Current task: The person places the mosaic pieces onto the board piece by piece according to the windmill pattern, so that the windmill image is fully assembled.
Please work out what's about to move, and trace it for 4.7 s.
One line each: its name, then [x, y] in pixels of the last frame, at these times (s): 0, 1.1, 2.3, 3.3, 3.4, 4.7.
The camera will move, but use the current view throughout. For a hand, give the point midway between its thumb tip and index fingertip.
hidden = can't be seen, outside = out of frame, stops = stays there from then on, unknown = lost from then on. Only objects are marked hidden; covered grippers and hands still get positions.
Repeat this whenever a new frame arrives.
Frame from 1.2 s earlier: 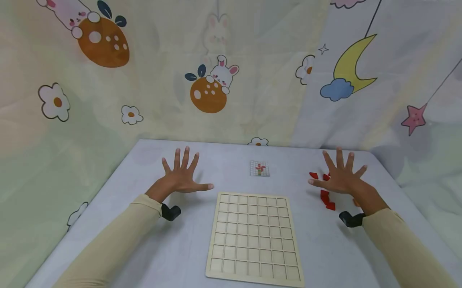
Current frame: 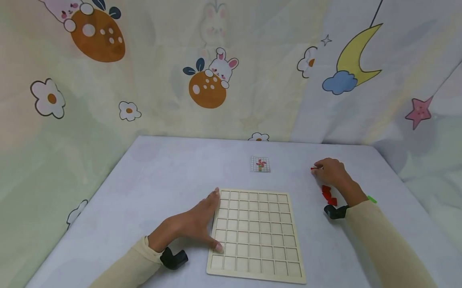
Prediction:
red quarter-circle mosaic piece: [315, 168] [316, 166] [296, 169] [266, 189] [263, 192] [253, 206]
right hand: [317, 170] [316, 170] [300, 167] [269, 188] [266, 191] [256, 203]

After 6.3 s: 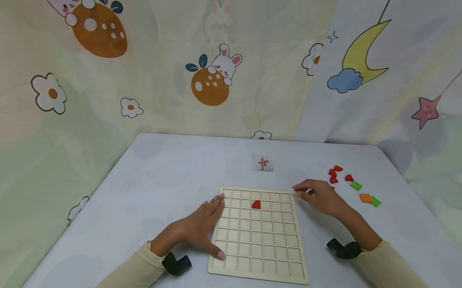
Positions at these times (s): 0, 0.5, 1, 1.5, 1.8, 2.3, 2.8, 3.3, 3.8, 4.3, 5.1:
red quarter-circle mosaic piece: hidden hidden hidden hidden [329, 192] [329, 190] [329, 189] [326, 188] [306, 189] [290, 191] [269, 202]
right hand: [298, 192] [318, 192] [331, 196] [333, 196] [334, 195] [331, 193] [332, 186] [329, 188] [310, 189] [292, 192] [271, 202]

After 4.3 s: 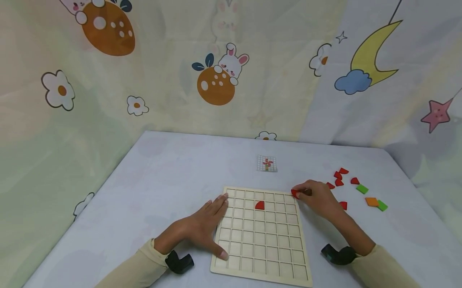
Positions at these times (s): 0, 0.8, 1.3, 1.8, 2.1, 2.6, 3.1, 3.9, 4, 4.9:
red quarter-circle mosaic piece: [295, 193] [274, 203] [262, 212] stops
right hand: [297, 193] [276, 203] [265, 211] [262, 213] [261, 214] [266, 212] [285, 205] [331, 200] [336, 201] [345, 208]

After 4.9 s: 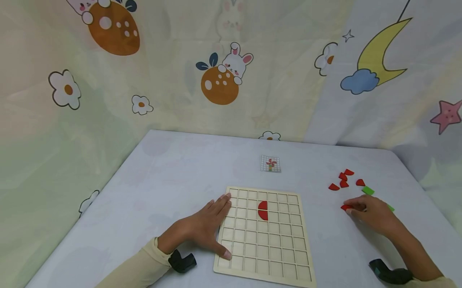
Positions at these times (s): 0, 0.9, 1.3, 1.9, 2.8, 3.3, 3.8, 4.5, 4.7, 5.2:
red quarter-circle mosaic piece: [346, 207] [335, 204] [316, 203] [289, 207] [274, 217] stops
right hand: [350, 210] [338, 205] [319, 202] [291, 206] [276, 216] [276, 215] [277, 213] [308, 188] [314, 185] [334, 181]

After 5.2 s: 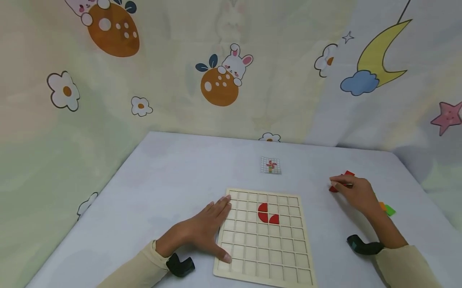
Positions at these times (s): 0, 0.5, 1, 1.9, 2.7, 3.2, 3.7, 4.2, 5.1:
red quarter-circle mosaic piece: [333, 189] [333, 189] [332, 188] [328, 188] [314, 188] [294, 210] [287, 221] stops
right hand: [335, 183] [334, 186] [331, 189] [331, 185] [316, 186] [294, 206] [285, 218] stops

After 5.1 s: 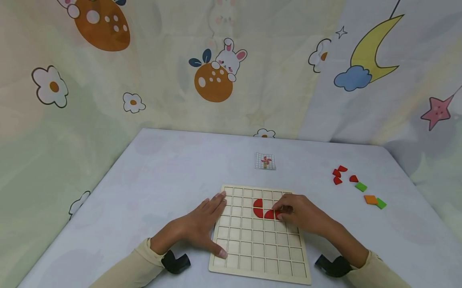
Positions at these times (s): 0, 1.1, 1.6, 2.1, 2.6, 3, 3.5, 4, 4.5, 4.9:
red quarter-circle mosaic piece: [337, 181] hidden hidden [336, 179] [335, 178] [331, 179] [322, 180] [304, 184] [291, 187] [277, 194]
right hand: [277, 215] [313, 183] [338, 175] [343, 180] [342, 181] [337, 178] [327, 181] [309, 183] [295, 188] [280, 194]

